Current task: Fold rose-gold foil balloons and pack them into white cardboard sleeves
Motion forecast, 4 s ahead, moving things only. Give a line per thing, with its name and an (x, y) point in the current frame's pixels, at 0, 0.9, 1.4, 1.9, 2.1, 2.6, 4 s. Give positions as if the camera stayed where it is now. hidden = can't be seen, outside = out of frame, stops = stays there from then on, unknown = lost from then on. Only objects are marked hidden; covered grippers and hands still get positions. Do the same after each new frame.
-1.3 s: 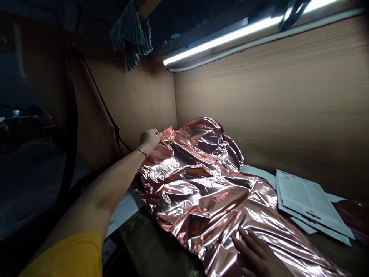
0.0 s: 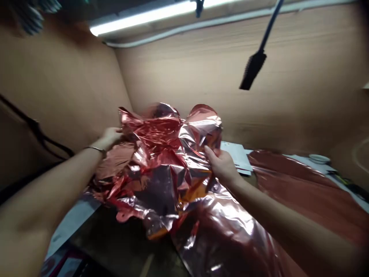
rose-gold foil balloon: (164, 165) (309, 253) (273, 233) (272, 226) (272, 226) (272, 226) (282, 220)
white cardboard sleeves: (235, 157) (235, 157) (235, 157) (236, 150) (239, 154) (231, 151) (231, 151)

